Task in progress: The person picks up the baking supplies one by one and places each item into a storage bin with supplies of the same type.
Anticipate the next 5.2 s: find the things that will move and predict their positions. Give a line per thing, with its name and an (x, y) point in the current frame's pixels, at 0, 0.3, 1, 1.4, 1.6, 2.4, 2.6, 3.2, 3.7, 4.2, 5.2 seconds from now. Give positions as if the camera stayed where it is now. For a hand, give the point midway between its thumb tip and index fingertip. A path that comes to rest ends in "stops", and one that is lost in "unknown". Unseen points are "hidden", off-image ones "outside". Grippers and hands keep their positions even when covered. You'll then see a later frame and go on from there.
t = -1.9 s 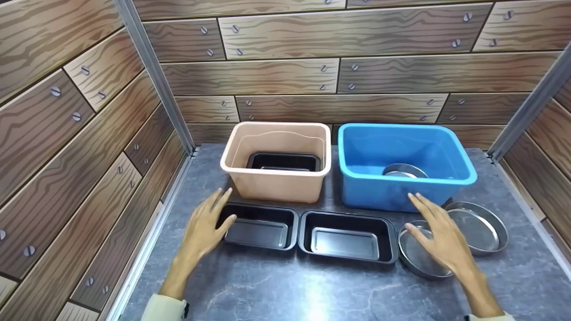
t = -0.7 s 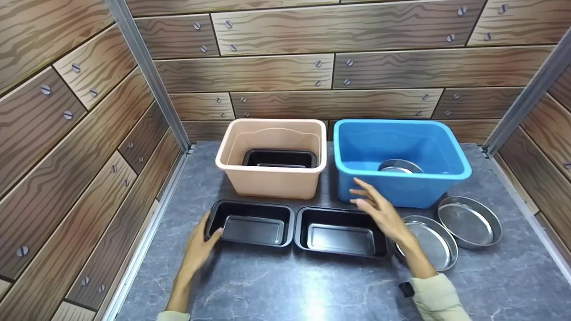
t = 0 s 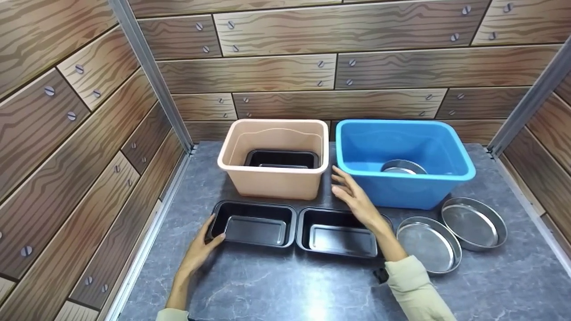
black loaf pan: (253, 225) (253, 225) (253, 224) (253, 224) (253, 223) (253, 223) (254, 222) (251, 223) (245, 223) (238, 215) (227, 201)
right hand: (340, 181) (333, 175) (321, 167) stops

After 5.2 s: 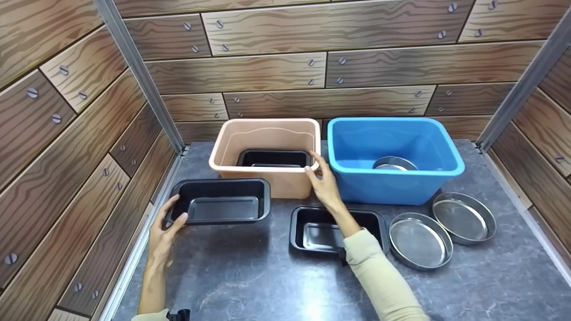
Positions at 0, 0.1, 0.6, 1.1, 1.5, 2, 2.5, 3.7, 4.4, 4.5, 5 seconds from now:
black loaf pan: (219, 202) (218, 198) (216, 181) (217, 166) (223, 154) (229, 145) (238, 142) (257, 148) (269, 150) stops
left hand: (194, 208) (192, 206) (191, 193) (193, 179) (200, 168) (207, 158) (219, 151) (252, 153) (263, 157) stops

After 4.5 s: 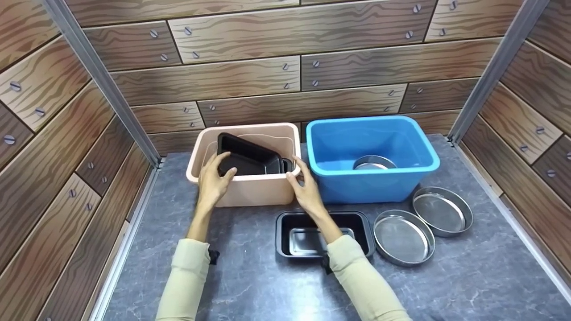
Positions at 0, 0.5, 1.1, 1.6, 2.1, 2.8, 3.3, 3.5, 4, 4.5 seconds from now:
black loaf pan: (249, 158) (247, 161) (254, 168) stops
left hand: (243, 165) (239, 166) (243, 171) (242, 177) (246, 190) (262, 216) (276, 226) (282, 229) (294, 235) (300, 235)

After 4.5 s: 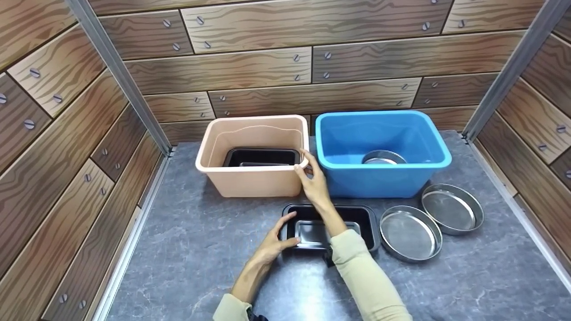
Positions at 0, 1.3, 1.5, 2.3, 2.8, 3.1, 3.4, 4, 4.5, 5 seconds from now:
black loaf pan: (328, 227) (316, 225) (313, 225) (293, 218) (282, 213) (275, 211) (270, 210) (262, 207) (254, 202) (245, 193)
left hand: (306, 228) (292, 218) (291, 218) (275, 217) (262, 213) (255, 210) (250, 209) (237, 205) (228, 202) (217, 193)

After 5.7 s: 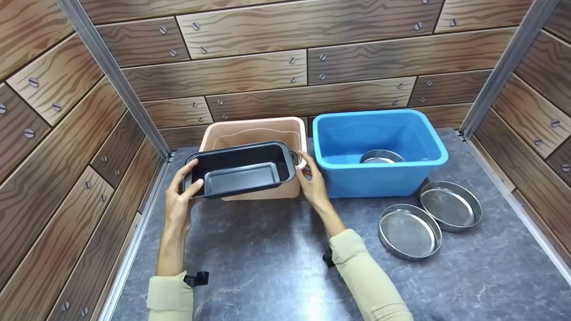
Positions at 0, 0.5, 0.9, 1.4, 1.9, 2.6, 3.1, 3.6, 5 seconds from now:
black loaf pan: (239, 170) (239, 157) (238, 151) (242, 149) (247, 152) (254, 153) (252, 154) stops
left hand: (210, 175) (213, 162) (217, 156) (229, 152) (236, 151) (246, 152) (243, 158) (245, 161) (302, 174)
right hand: (305, 165) (304, 164) (304, 165) (304, 165) (304, 164) (304, 165) (305, 165) (304, 164) (325, 176)

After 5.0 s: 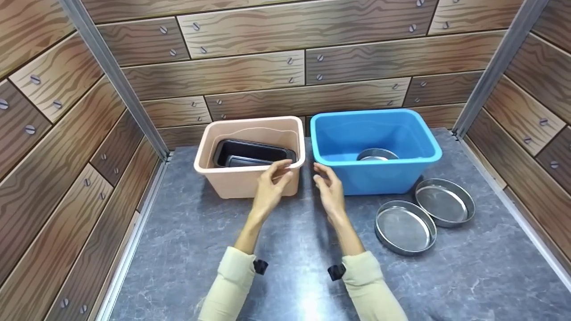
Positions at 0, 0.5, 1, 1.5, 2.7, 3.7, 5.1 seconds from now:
round steel sieve: (405, 227) (405, 227) (405, 227) (405, 227) (405, 227) (403, 226) (395, 206)
left hand: (300, 171) (322, 172) (328, 166) (330, 163) (335, 156) stops
right hand: (323, 174) (348, 183) (385, 191) (418, 208) (436, 230) (431, 232) (419, 219)

